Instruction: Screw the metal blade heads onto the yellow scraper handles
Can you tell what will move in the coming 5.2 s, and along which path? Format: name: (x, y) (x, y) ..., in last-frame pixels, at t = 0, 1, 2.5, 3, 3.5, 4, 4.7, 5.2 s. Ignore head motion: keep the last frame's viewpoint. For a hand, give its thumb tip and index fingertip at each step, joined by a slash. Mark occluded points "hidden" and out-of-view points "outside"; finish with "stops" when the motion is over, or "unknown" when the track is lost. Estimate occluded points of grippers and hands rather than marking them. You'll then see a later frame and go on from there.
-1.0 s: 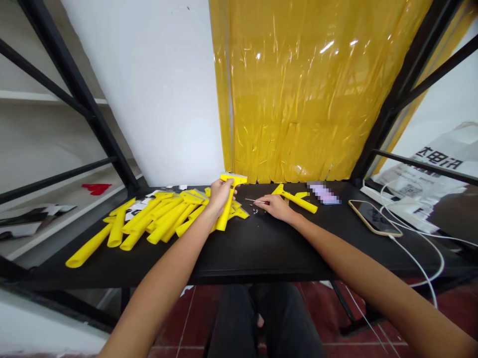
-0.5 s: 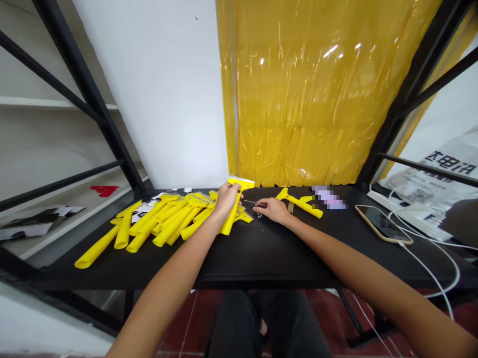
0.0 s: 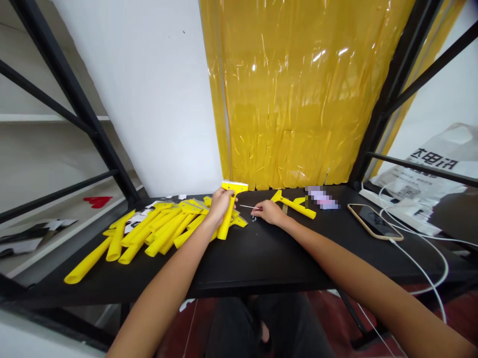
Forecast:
yellow scraper with blade: (229, 210) (234, 213) (239, 220) (248, 212) (250, 211) (243, 201) (235, 212) (239, 215)
small screwdriver: (251, 207) (266, 194) (263, 199) (263, 196) (266, 195) (268, 189) (272, 193) (266, 192)
left hand: (235, 191)/(234, 191) (248, 197)/(246, 196) (259, 209)/(252, 199) (255, 209)/(259, 200) (258, 214)/(259, 201) (251, 203)/(252, 202) (249, 198)/(245, 200) (253, 202)/(251, 204)
right hand: (252, 213)/(252, 213) (261, 199)/(262, 201) (255, 201)/(254, 205) (259, 196)/(258, 199) (260, 195)/(259, 199) (265, 196)/(266, 201) (265, 204)/(267, 206) (258, 198)/(258, 197)

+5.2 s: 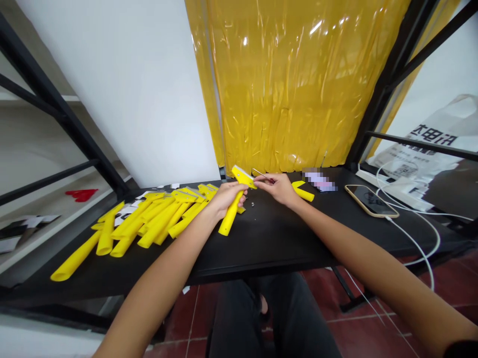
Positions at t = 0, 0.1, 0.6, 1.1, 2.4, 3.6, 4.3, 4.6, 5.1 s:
yellow scraper with blade: (235, 202) (235, 203) (234, 206) (231, 206) (239, 189) (229, 196) stops
left hand: (250, 188)/(247, 190) (251, 189)/(248, 191) (251, 190)/(249, 193) (255, 190)/(249, 194) (246, 190)/(248, 173) (242, 180)/(237, 172) stops
right hand: (255, 183)/(254, 183) (253, 186)/(251, 185) (253, 188)/(250, 188) (252, 189)/(256, 190) (255, 184)/(264, 186) (261, 176)/(258, 175) (260, 180)/(253, 179) (260, 178)/(257, 172) (261, 174)/(262, 175)

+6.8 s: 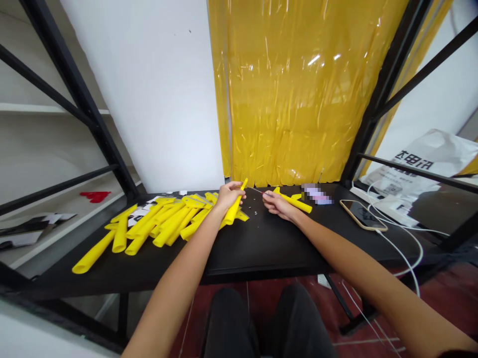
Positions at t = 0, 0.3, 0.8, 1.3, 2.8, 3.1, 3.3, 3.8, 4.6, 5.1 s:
yellow scraper with blade: (235, 205) (234, 202) (236, 204) (236, 207) (236, 203) (247, 207) (264, 218) (276, 222) (291, 226) (291, 226)
small screwdriver: (262, 194) (264, 193) (263, 192) (261, 195) (268, 184) (289, 181) (302, 179) (290, 190) (276, 194) (255, 209)
yellow scraper handle: (294, 201) (294, 201) (294, 201) (294, 201) (294, 201) (294, 201) (294, 201) (292, 193) (268, 199) (243, 205)
left hand: (245, 192)/(243, 184) (246, 192)/(245, 184) (248, 193)/(246, 184) (247, 194)/(245, 185) (246, 190)/(244, 181) (254, 198)/(255, 188) (270, 212)/(275, 205) (293, 223)/(286, 211) (259, 182)/(260, 187) (247, 190)/(245, 190)
right hand: (263, 195)/(267, 199) (264, 190)/(268, 197) (264, 192)/(267, 197) (263, 195)/(266, 201) (273, 186)/(272, 192) unknown

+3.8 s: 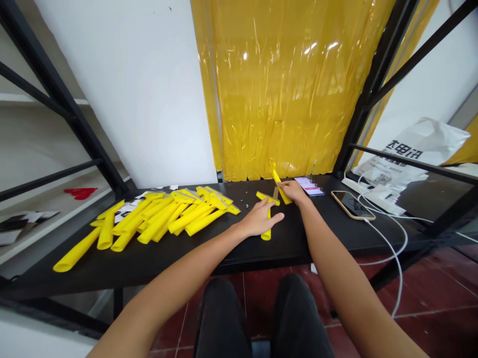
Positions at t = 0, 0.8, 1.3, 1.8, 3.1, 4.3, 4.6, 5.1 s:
yellow scraper with blade: (267, 215) (282, 217) stops
small screwdriver: (282, 183) (267, 187) (247, 202) (263, 179) (272, 187) (272, 183) stops
yellow scraper handle: (280, 185) (250, 191) (228, 198) (228, 198) (223, 199) (220, 200) stops
left hand: (283, 215)/(278, 203) (248, 175)/(250, 180) (238, 183)/(236, 183) (239, 181)/(238, 185) (241, 186)/(238, 186) (242, 188)/(241, 189) stops
right hand: (278, 185)/(277, 189) (251, 186)/(249, 197) (247, 208)/(245, 206) (254, 184)/(253, 186) (271, 194)/(276, 188) (270, 195)/(275, 193) (271, 193)/(271, 185) (269, 189)/(271, 181)

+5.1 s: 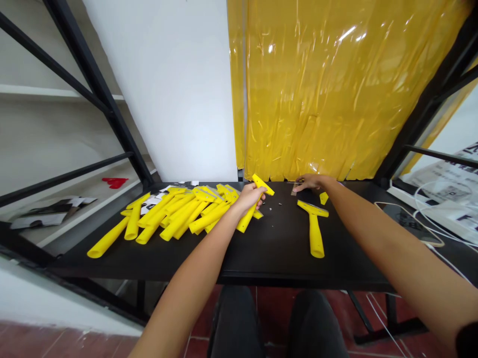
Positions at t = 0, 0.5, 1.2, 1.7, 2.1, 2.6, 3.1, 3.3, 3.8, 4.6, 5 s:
small screwdriver: (298, 182) (304, 174) (284, 169) (278, 176) (278, 177) (278, 182) stops
metal blade strip: (294, 190) (293, 185) (279, 190) (273, 182) (272, 182) (271, 181) (269, 180) stops
left hand: (266, 190)/(264, 191) (266, 189)/(265, 190) (282, 189)/(273, 200) (277, 182)/(270, 195) (278, 183)/(270, 197) (275, 182)/(267, 196) (274, 181)/(267, 193) (273, 179)/(266, 191) stops
right hand: (294, 191)/(296, 183) (292, 177)/(296, 176) (275, 177)/(272, 178) (275, 185)/(268, 179) (276, 186)/(268, 180) (277, 188)/(270, 186) (277, 189)/(271, 187) (276, 187)/(271, 187) stops

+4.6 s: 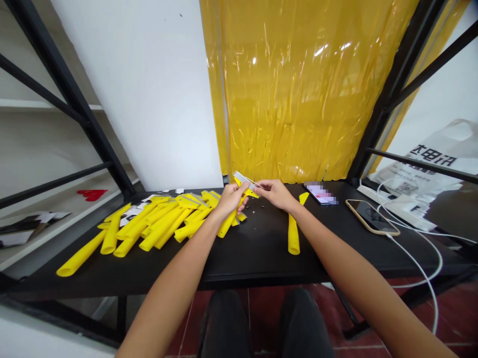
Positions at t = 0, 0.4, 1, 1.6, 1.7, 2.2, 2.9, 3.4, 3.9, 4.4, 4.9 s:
small screwdriver: (258, 184) (259, 185) (255, 189) (257, 181) (258, 181) (311, 188) (302, 187) (281, 166) (263, 176) (260, 183) (261, 185)
metal blade strip: (247, 183) (247, 183) (246, 186) (246, 183) (246, 183) (251, 186) (253, 188) (252, 189) (248, 186) (252, 188) (254, 192)
small yellow clamp plate: (303, 198) (303, 198) (303, 198) (303, 198) (303, 198) (303, 198) (299, 195) (272, 182) (253, 190) (250, 194) (251, 196)
left hand: (251, 181)/(249, 193) (251, 182)/(248, 194) (251, 180)/(247, 193) (251, 183)/(247, 194) (251, 183)/(247, 194) (254, 185)/(248, 197) (256, 188)/(248, 201) (255, 189)/(247, 200) (255, 189)/(250, 199) (255, 192)/(253, 198) (255, 197)/(251, 200)
right hand: (253, 189)/(253, 193) (253, 189)/(254, 194) (254, 191)/(249, 186) (252, 189)/(251, 187) (251, 189)/(250, 188) (301, 190)/(312, 188) (297, 198)/(303, 194) (271, 175)/(272, 176) (256, 189)/(254, 183) (253, 193)/(249, 188) (251, 194)/(251, 194)

